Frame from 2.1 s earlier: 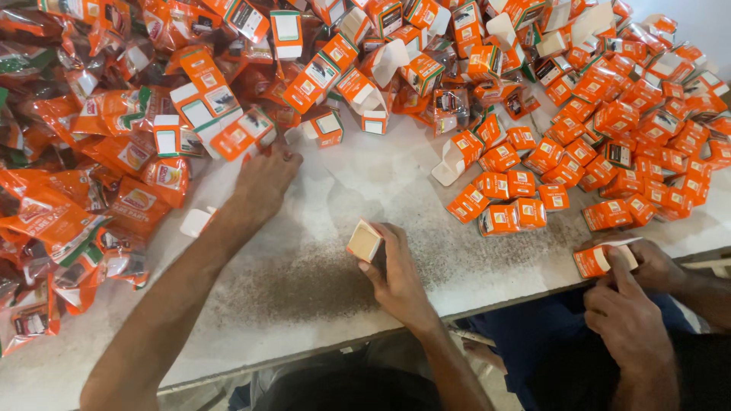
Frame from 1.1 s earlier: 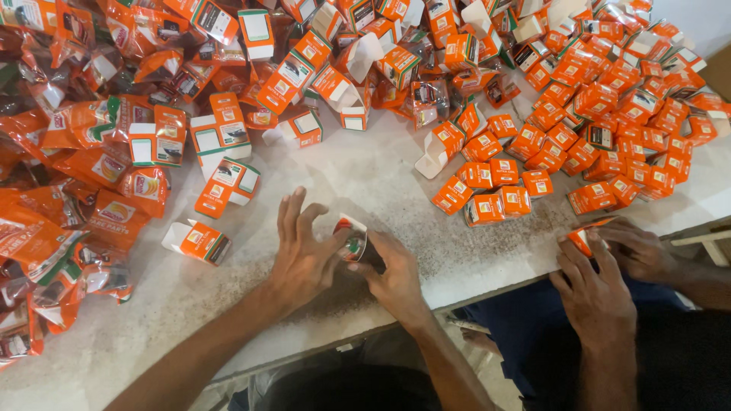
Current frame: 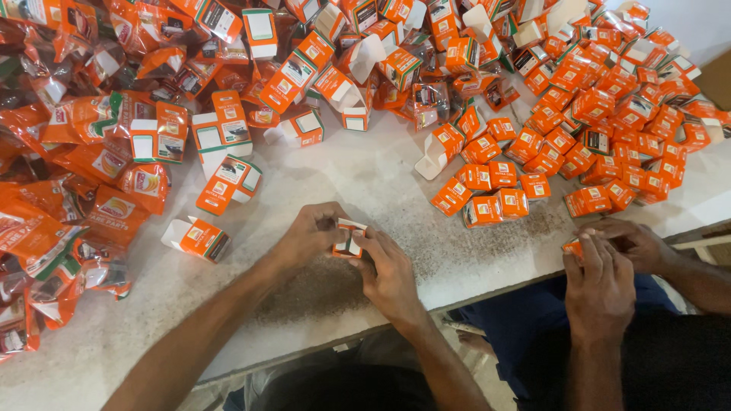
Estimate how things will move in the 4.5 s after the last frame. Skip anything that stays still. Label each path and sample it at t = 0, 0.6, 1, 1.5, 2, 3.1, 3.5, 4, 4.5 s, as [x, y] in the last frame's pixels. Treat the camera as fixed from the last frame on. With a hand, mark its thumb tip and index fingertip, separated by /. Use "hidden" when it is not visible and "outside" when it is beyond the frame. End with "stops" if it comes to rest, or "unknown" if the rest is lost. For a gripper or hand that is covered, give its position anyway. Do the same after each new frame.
small orange carton: [348, 240] [357, 243] [352, 245] [421, 196] stops
small orange carton: [200, 239] [200, 239] [200, 239] [295, 239] [317, 240] [339, 240] [333, 240] [335, 242] [341, 247]
orange plastic packet: [146, 184] [146, 184] [146, 184] [146, 184] [147, 186] [343, 246] [339, 243] [335, 248] hidden
left hand: [348, 234]/[351, 227] [344, 258]/[350, 245] [336, 271]/[341, 250] [306, 247]/[301, 225] [172, 187]/[144, 173] [337, 251]/[332, 245] [329, 233]/[325, 225] [324, 229]/[330, 235] [329, 257]/[344, 238]
right hand: [353, 260]/[356, 235] [353, 259]/[374, 234] [355, 260]/[366, 217] [330, 258]/[328, 212] [331, 263]/[343, 223] [343, 269]/[354, 229] [342, 264]/[365, 224] [353, 266]/[345, 230] [348, 266]/[354, 240]

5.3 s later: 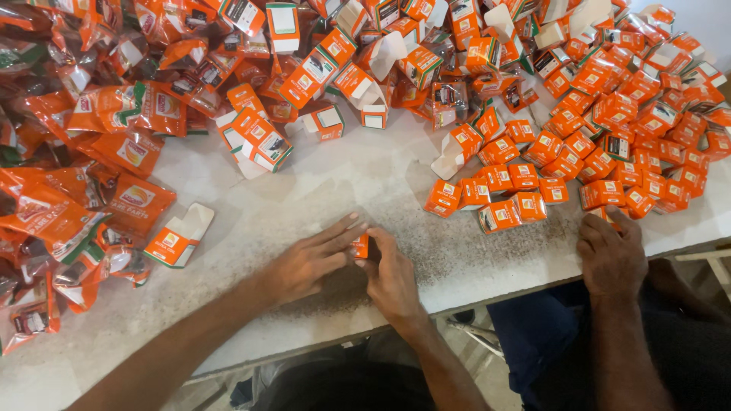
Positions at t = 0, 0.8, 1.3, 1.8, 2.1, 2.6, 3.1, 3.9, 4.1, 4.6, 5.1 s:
small orange carton: [443, 198] [443, 198] [443, 198] [443, 198] [443, 198] [443, 198] [443, 198] [443, 198] [443, 198] [443, 198] [458, 175]
small orange carton: [360, 245] [419, 208] [419, 208] [419, 208] [419, 208] [419, 208] [419, 208] [419, 208] [419, 208] [419, 208] [432, 190]
small orange carton: [174, 242] [195, 260] [316, 264] [350, 261] [352, 255] [344, 250] [344, 248] [347, 255] [345, 260] [353, 260] [411, 210]
orange plastic packet: [138, 202] [138, 202] [138, 198] [319, 273] [351, 262] [347, 250] hidden hidden hidden hidden hidden
left hand: [326, 270]/[343, 259] [221, 267]/[199, 242] [139, 216]/[107, 188] [303, 266]/[301, 264] [335, 273]/[345, 251] [345, 257]/[343, 242] [346, 242]/[342, 242] [333, 258]/[350, 236] [341, 282]/[347, 256] [327, 293]/[338, 270] [345, 248]/[346, 228]
right hand: [362, 260]/[371, 230] [309, 289]/[325, 238] [320, 280]/[329, 241] [342, 279]/[352, 246] [351, 271]/[354, 239] [343, 276]/[353, 241] [346, 271]/[351, 237] [345, 273]/[356, 251] [348, 270]/[368, 245] [346, 272]/[366, 241] [402, 224]/[419, 188]

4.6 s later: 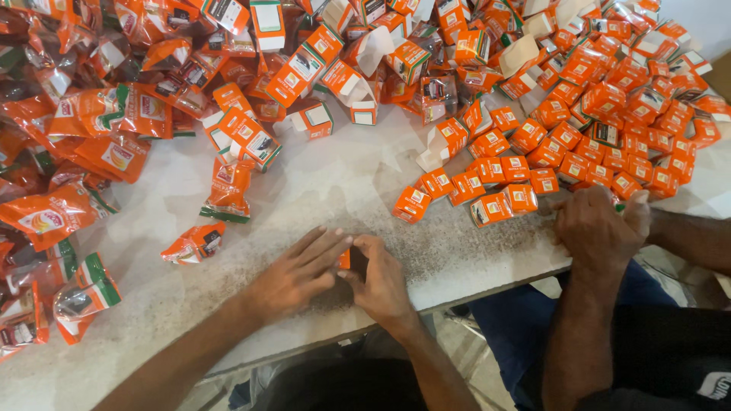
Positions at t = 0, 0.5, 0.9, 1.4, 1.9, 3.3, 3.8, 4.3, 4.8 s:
small orange carton: [435, 183] [447, 168] hidden hidden hidden hidden hidden hidden hidden
small orange carton: [411, 203] [424, 185] hidden hidden hidden hidden hidden hidden hidden
small orange carton: [345, 258] [403, 205] [446, 184] [465, 168] stops
small orange carton: [447, 139] [447, 139] [443, 125] [420, 224] [394, 217] [360, 243] stops
left hand: [320, 292]/[331, 269] [337, 247]/[338, 225] [443, 150]/[437, 116] [383, 217]/[395, 208] [425, 107]/[423, 63] [350, 259]/[360, 240] [359, 240]/[349, 235] [354, 237]/[358, 238] [350, 267]/[359, 244]
right hand: [339, 270]/[358, 238] [394, 221]/[411, 183] [436, 200]/[455, 163] [411, 229]/[440, 181] [385, 237]/[405, 204] [350, 269]/[365, 239] [355, 268]/[381, 230] [361, 266]/[361, 237] [364, 266]/[379, 243]

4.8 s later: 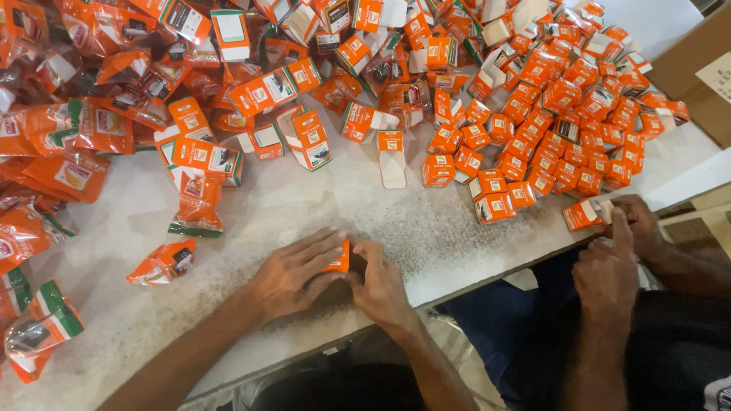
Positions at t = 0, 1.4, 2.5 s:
small orange carton: [339, 256] [465, 189] [465, 189]
small orange carton: [391, 153] [384, 170] [339, 236]
left hand: [331, 275]/[339, 251] [358, 92]/[361, 67] [327, 271]/[339, 244]
right hand: [345, 273]/[360, 249] [394, 191]/[391, 162] [340, 266]/[346, 241]

